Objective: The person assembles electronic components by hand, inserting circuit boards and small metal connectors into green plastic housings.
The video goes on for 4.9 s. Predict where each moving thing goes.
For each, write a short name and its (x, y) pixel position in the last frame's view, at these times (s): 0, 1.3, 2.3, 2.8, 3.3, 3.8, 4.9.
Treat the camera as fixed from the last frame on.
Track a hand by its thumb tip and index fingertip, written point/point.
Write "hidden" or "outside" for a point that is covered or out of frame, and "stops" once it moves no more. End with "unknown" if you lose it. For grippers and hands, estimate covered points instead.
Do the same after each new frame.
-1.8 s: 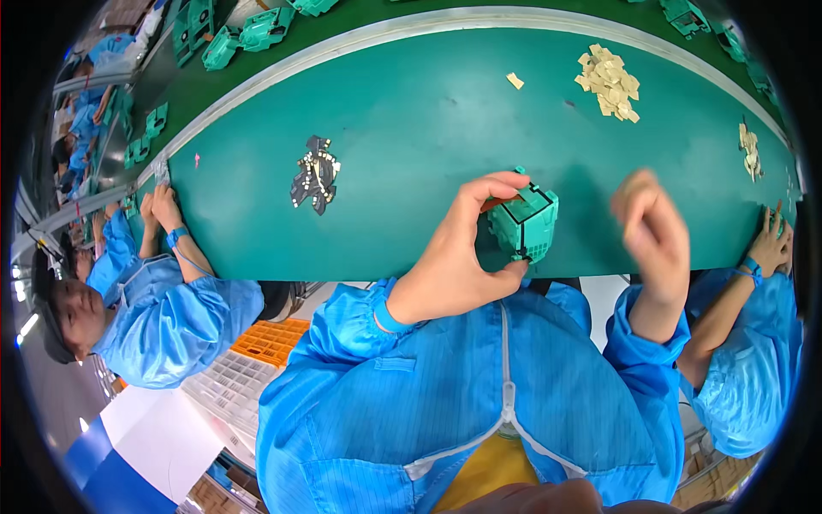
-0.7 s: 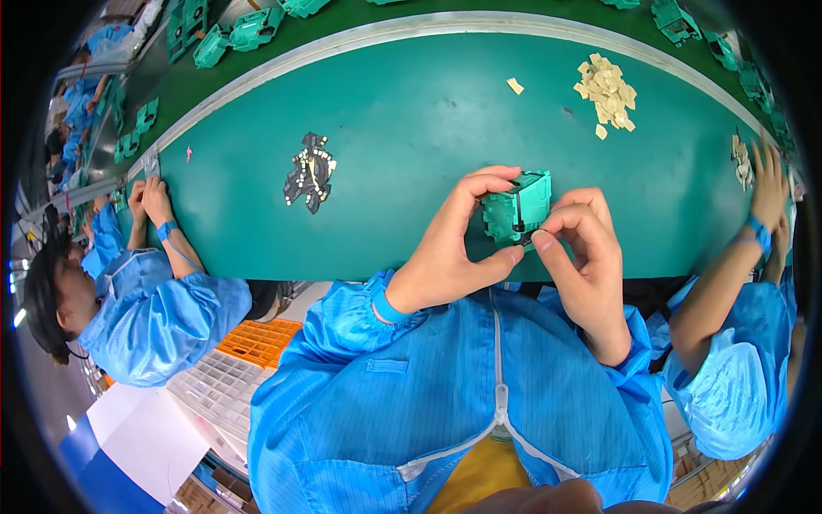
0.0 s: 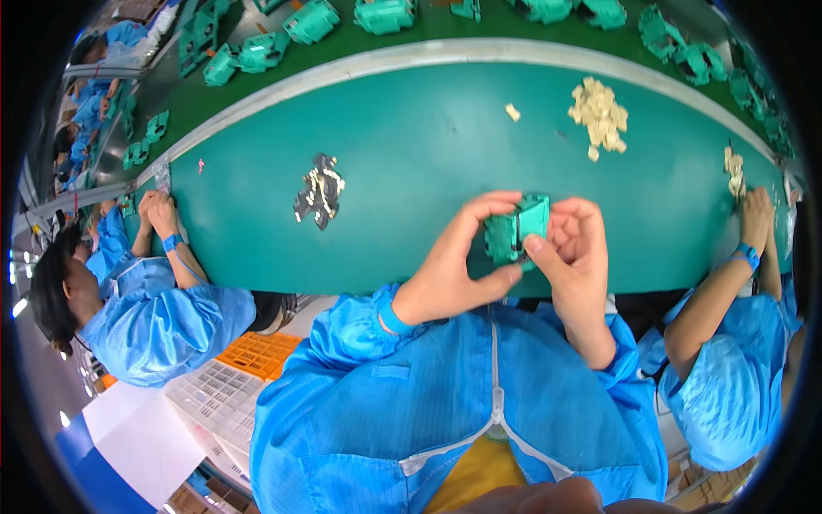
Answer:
green plastic housing: (518, 230) outside stops
green plastic housing: hidden outside (499, 192) (520, 183) (527, 170) stops
small black flexible circuit strip: hidden hidden hidden hidden (354, 150) (358, 153) (578, 172)
left hand: (509, 277)/(514, 206) (360, 184)/(336, 158) (347, 155)/(340, 154) (352, 158)/(344, 158) (338, 165)/(337, 160) (344, 172)/(342, 159) (405, 158)/(400, 146)
right hand: (536, 233)/(552, 205) outside (513, 207)/(517, 160) (555, 184)/(564, 171) (581, 205)/(581, 193) (475, 233)/(472, 215) (588, 189)/(582, 173)

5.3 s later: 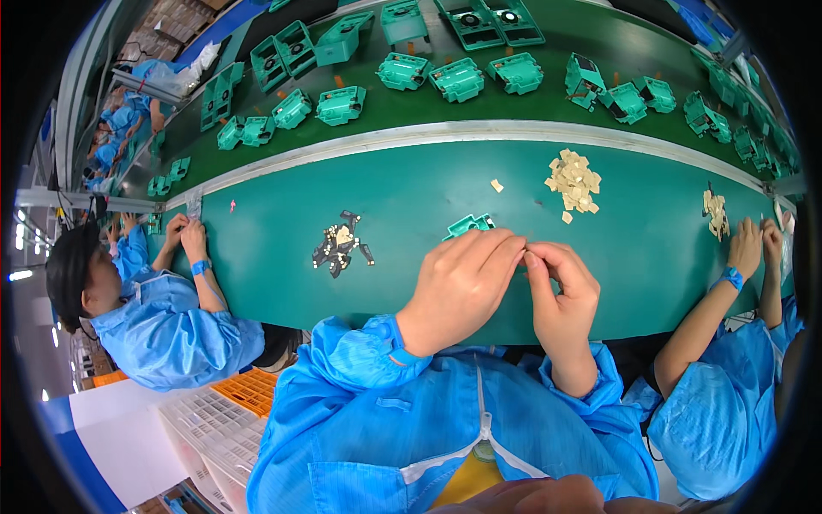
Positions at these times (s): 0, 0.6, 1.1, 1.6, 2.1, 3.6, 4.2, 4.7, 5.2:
small black flexible circuit strip: (525, 249) (553, 236) (596, 223) (603, 231) (604, 230) (597, 229) (589, 203) (581, 192) (587, 200)
left hand: (511, 256)/(517, 241) (530, 240)/(532, 233) (568, 199)/(565, 197) (595, 225)/(603, 209) (592, 237)/(591, 228) (588, 235)/(588, 227) (581, 213)/(581, 205) (565, 207)/(572, 199) (570, 220)/(584, 209)
right hand: (533, 256)/(530, 247) (561, 246)/(559, 243) (606, 229)/(600, 224) (612, 234)/(611, 223) (608, 237)/(615, 234) (602, 234)/(604, 229) (629, 178)/(630, 177) (638, 172)/(639, 169) (587, 183)/(592, 210)

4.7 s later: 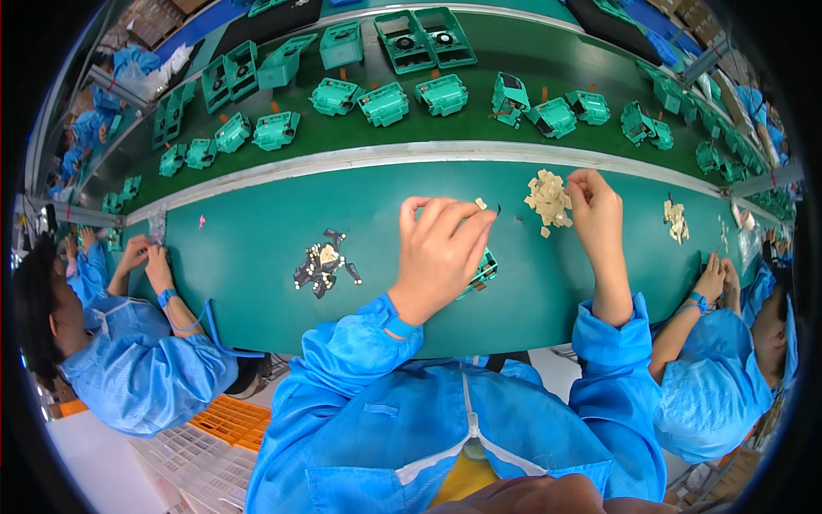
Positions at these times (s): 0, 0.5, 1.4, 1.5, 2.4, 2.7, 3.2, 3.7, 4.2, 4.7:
green plastic housing: (482, 269) (482, 269) (427, 224) stops
green plastic housing: (510, 99) (510, 99) (507, 260) (507, 266) (503, 291) stops
small black flexible circuit strip: (498, 209) (508, 217) (478, 180) (475, 189) (537, 309) (534, 312) (533, 315) (534, 312) (530, 315) (526, 311)
left hand: (482, 225)/(489, 217) (489, 238)/(502, 226) (430, 235)/(426, 208) (427, 233)/(423, 208) (505, 324)/(516, 277) (501, 318)/(515, 279) (503, 318)/(515, 280) (505, 318)/(516, 279) (505, 319)/(514, 280) (504, 329)/(511, 278)
right hand: (568, 186)/(570, 183) (506, 200)/(515, 226) (515, 226)/(492, 177) (511, 247)/(484, 196) (531, 314)/(545, 311) (525, 320)/(543, 314) (526, 320)/(542, 316) (526, 318)/(540, 314) stops

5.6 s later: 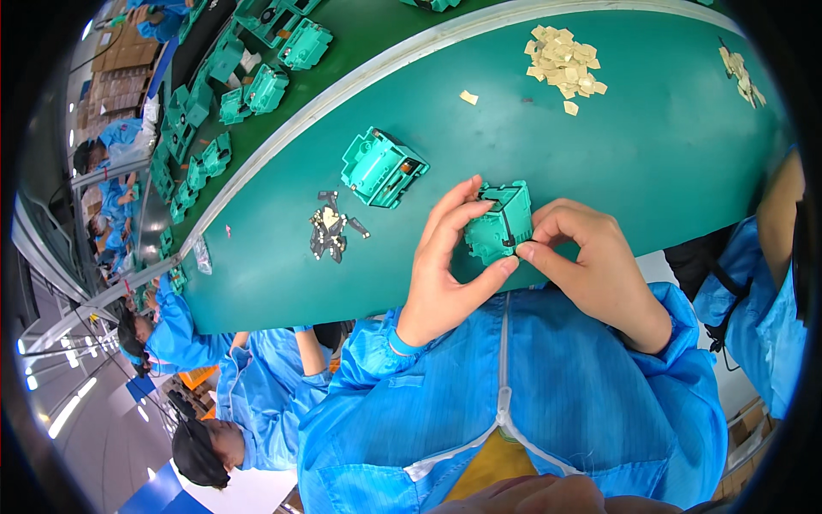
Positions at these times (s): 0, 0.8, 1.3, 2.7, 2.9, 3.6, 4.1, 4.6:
green plastic housing: (500, 222) (490, 227) (463, 247) (301, 54) stops
small black flexible circuit strip: (510, 235) (493, 240) (480, 242) hidden hidden hidden hidden hidden
small black flexible circuit strip: hidden hidden hidden (392, 208) (467, 204) (533, 170) (562, 166) (603, 117)
left hand: (505, 266)/(488, 200) (490, 267)/(484, 204) (495, 288)/(458, 203) (388, 223)/(377, 215) (462, 232)/(458, 221) (518, 180)/(519, 168) (546, 173)/(547, 163) (556, 77)/(553, 74)
right hand: (526, 249)/(542, 245) (515, 252)/(530, 246) (506, 229)/(518, 200) (500, 221)/(499, 219) (472, 224)/(456, 207) (540, 180)/(535, 176) (569, 175)/(568, 169) (618, 122)/(608, 108)

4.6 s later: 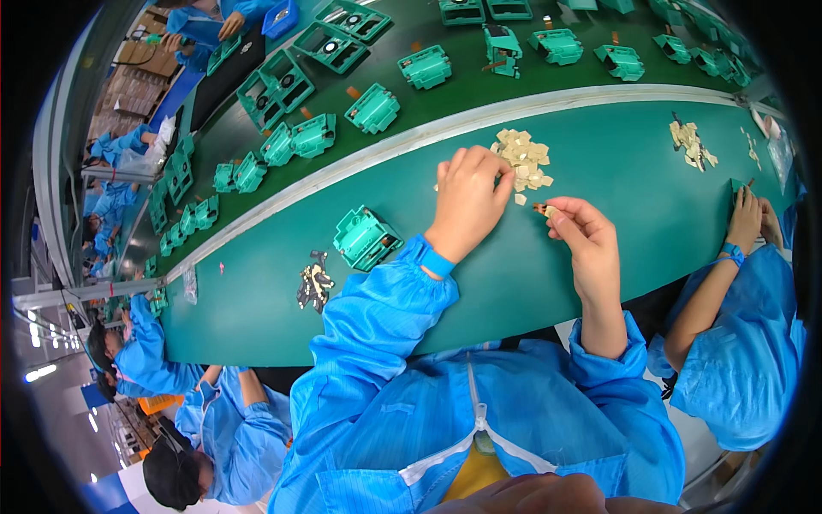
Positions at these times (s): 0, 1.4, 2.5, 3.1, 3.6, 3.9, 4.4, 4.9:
green plastic housing: (502, 50) (502, 50) (502, 50) (502, 50) (502, 50) (502, 50) (483, 65) (475, 272)
small black flexible circuit strip: (543, 209) (538, 221) (542, 227) (513, 201) (490, 213) (482, 210) (489, 185) (496, 159)
left hand: (507, 176)/(505, 174) (526, 230)/(526, 223) (530, 236)/(534, 229) (499, 220)/(505, 208) (467, 237)/(478, 220) (453, 236)/(456, 214) (430, 212)/(425, 194) (486, 271)/(496, 238)
right hand: (555, 213)/(549, 201) (548, 227)/(550, 218) (549, 233)/(549, 227) (552, 166)/(558, 162) (485, 204)/(501, 220) (474, 195)/(485, 208) (481, 55)/(520, 18) (507, 195)/(494, 163)

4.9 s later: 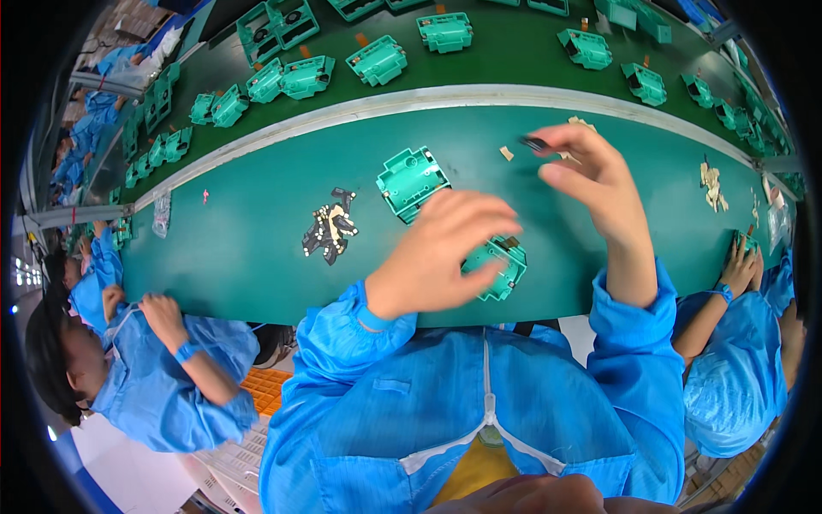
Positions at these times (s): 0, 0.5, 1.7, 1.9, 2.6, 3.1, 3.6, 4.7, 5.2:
green plastic housing: (497, 267) (497, 269) (500, 271) (500, 271) (501, 271) (501, 269) (488, 279) (491, 272) (489, 236)
small black flexible circuit strip: (534, 143) (524, 292) (533, 289) (534, 289) (535, 286) (529, 281) (515, 289) (492, 281) hidden
left hand: (494, 262)/(516, 229) (499, 293)/(506, 229) (503, 294)/(502, 220) (503, 294)/(502, 218) (505, 291)/(503, 216) (510, 299)/(502, 209) (501, 316)/(476, 218) (496, 307)/(483, 237) (476, 298)/(419, 216)
right hand: (537, 185)/(530, 147) (530, 293)/(544, 289) (525, 295)/(539, 287) (526, 295)/(540, 287) (528, 291)/(542, 285) (537, 280)/(546, 280) (525, 296)/(534, 295) (516, 289)/(529, 281) (515, 229)/(523, 181)

